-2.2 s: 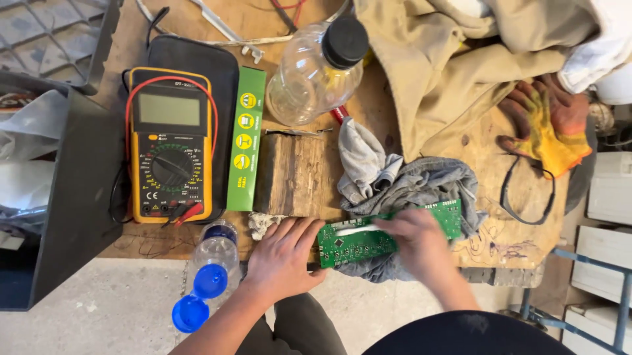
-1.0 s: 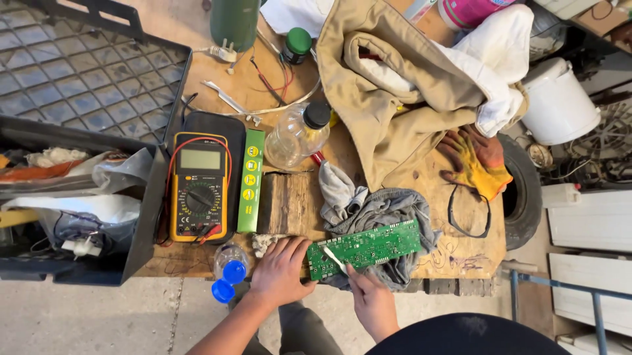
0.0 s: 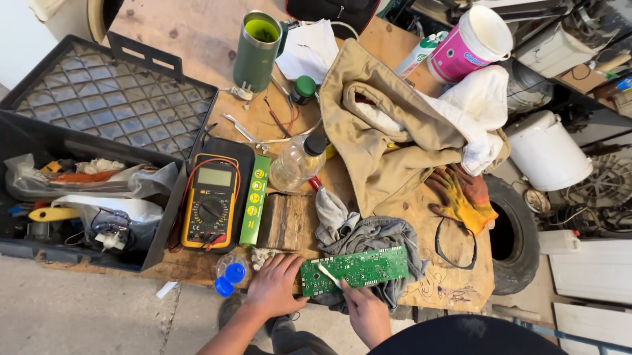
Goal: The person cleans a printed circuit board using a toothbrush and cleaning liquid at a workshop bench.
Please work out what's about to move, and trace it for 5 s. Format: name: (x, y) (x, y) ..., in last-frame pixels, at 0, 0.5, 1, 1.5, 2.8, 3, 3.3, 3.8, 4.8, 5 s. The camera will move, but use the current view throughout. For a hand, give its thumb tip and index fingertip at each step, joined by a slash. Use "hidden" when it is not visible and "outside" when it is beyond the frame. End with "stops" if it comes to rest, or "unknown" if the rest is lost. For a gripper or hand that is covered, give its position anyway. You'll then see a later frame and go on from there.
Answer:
white toothbrush: (332, 277) (327, 271) (330, 271) (323, 268) (326, 286) (324, 294) (321, 300) (323, 291) (379, 285) (351, 285)
left hand: (304, 299)/(300, 258) (304, 299)/(300, 258) (305, 298)/(299, 257) (306, 299)/(300, 258) (302, 296)/(298, 257) (303, 297)/(299, 257) (301, 296)/(299, 254) (299, 295)/(297, 253) (297, 295)/(294, 249) (297, 291)/(292, 246)
right hand: (344, 295)/(341, 281) (341, 289)/(337, 276) (346, 287)/(339, 274) (345, 276)/(333, 267) (350, 290)/(336, 280) (348, 303)/(337, 292) (338, 315)/(329, 300) (353, 300)/(340, 288) (393, 297)/(385, 286) (361, 301)/(361, 301)

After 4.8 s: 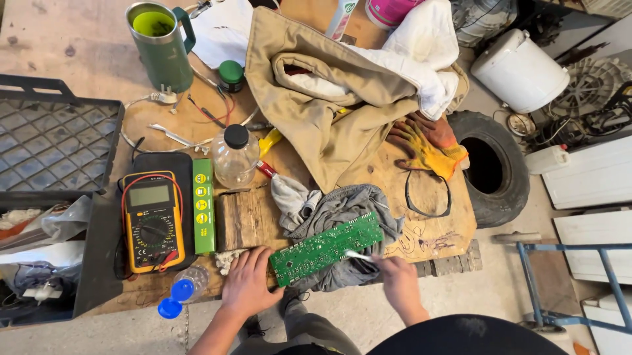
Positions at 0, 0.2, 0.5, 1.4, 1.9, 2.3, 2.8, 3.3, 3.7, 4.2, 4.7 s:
white toothbrush: (363, 257) (337, 264) (332, 261) (334, 260) (338, 261) (330, 262) (349, 250) (351, 250) (351, 229) (344, 246) (338, 232)
green printed circuit board: (327, 248) (324, 246) (319, 241) (290, 247) (288, 255) (288, 253) (287, 255) stops
left hand: (282, 288)/(269, 246) (280, 284)/(267, 243) (275, 281)/(263, 241) (309, 278)/(294, 232) (311, 275)/(294, 233) (312, 274)/(294, 232) (311, 276)/(295, 233) (309, 277)/(293, 234) stops
right hand: (378, 265)/(369, 257) (349, 277)/(349, 276) (350, 276)/(349, 274) (345, 280)/(344, 267) (359, 273)/(356, 266) (355, 274)/(351, 271) (355, 274)/(354, 268) (361, 269)/(359, 261) (362, 250)/(362, 240) (357, 260)/(355, 248) (351, 256)/(348, 246)

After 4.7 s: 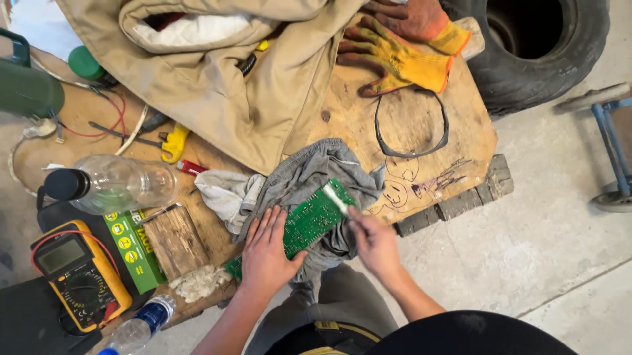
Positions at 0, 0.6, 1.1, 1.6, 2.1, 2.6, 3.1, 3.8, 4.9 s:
white toothbrush: (340, 203) (326, 213) (332, 207) (339, 202) (329, 203) (337, 208) (347, 212) (338, 219) (355, 240)
small clear bottle with blue flip cap: (136, 330) (136, 330) (136, 330) (136, 330) (136, 330) (136, 330) (136, 330) (258, 256) (344, 254)
green printed circuit board: (291, 230) (297, 227) (297, 227) (295, 228) (296, 230) (295, 228) (326, 198) stops
left hand: (303, 252)/(281, 210) (305, 249)/(284, 206) (305, 248)/(283, 206) (304, 251)/(282, 210) (303, 255)/(280, 213) (303, 249)/(280, 207) (244, 287)/(208, 288) (274, 260)/(252, 223) (322, 272)/(311, 238)
right hand: (354, 229)/(351, 218) (347, 230)/(342, 216) (351, 221)/(350, 215) (352, 217)/(351, 213) (348, 223)/(343, 212) (351, 222)/(345, 208) (359, 214)/(350, 209) (357, 233)/(348, 221) (371, 249)/(360, 242)

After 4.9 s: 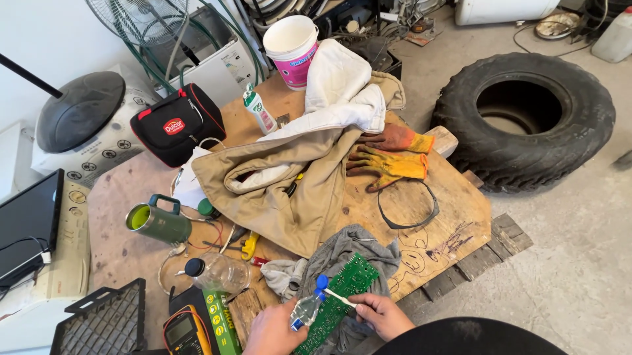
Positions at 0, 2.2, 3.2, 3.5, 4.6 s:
white toothbrush: (344, 300) (360, 244) (358, 243) (349, 237) (376, 250)
small clear bottle with blue flip cap: (307, 309) (78, 351) stops
green printed circuit board: (336, 304) (330, 271) (331, 263) (328, 252) (326, 258)
left hand: (305, 329)/(298, 298) (303, 341)/(288, 309) (305, 299)/(287, 262) (303, 302)/(286, 261) (299, 298)/(285, 257)
right hand: (358, 308)/(349, 302) (369, 260)/(364, 251) (372, 261)/(365, 248) (365, 253)/(363, 243) (385, 268)/(385, 259)

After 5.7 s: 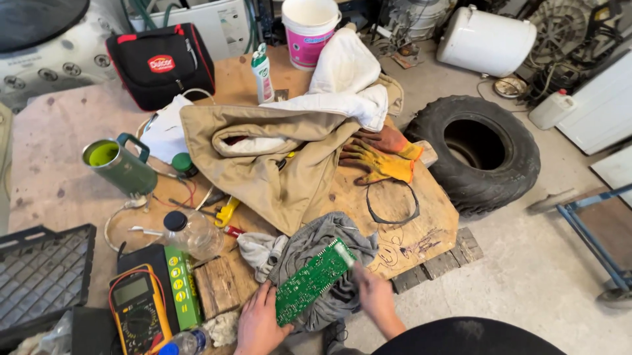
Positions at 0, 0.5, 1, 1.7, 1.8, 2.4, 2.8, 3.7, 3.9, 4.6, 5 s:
white toothbrush: (349, 258) (338, 254) (320, 276) (335, 289) (355, 272) (352, 259) (351, 256) (349, 267) (341, 272) (335, 253) (343, 251)
right hand: (358, 276)/(355, 266) (348, 270)/(344, 260) (335, 295)/(331, 290) (351, 308)/(344, 293) (366, 288)/(364, 278) (362, 279)/(360, 268) (362, 274)/(360, 263) (363, 283)/(358, 273) (356, 286)/(351, 275) (346, 268)/(344, 258) (358, 268)/(353, 259)

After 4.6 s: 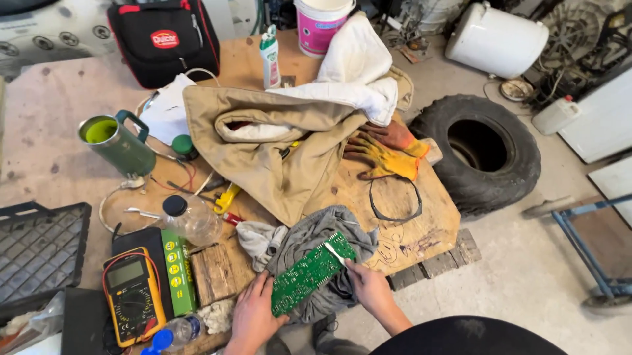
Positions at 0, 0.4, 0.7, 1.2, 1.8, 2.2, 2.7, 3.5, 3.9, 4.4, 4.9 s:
white toothbrush: (339, 256) (346, 255) (347, 272) (350, 278) (342, 292) (352, 283) (355, 282) (348, 291) (324, 306) (328, 299) (338, 301)
green printed circuit board: (309, 276) (309, 275) (309, 280) (311, 280) (314, 279) (316, 277) (317, 278) (320, 277) (325, 272) (337, 264) (339, 267)
left hand: (286, 320)/(270, 277) (286, 318)/(270, 274) (285, 320)/(270, 274) (286, 324)/(272, 278) (287, 322)/(275, 276) (287, 320)/(276, 272) (289, 320)/(277, 273) (293, 319)/(283, 271) (299, 311)/(288, 261) (295, 307)/(280, 268) (300, 310)/(287, 270)
right hand: (349, 272)/(347, 262) (360, 273)/(356, 264) (363, 287)/(358, 277) (368, 289)/(362, 279) (361, 306)/(357, 296) (362, 303)/(361, 291) (364, 303)/(364, 291) (358, 313)/(356, 301) (339, 329)/(334, 314) (339, 321)/(337, 308) (351, 323)/(347, 311)

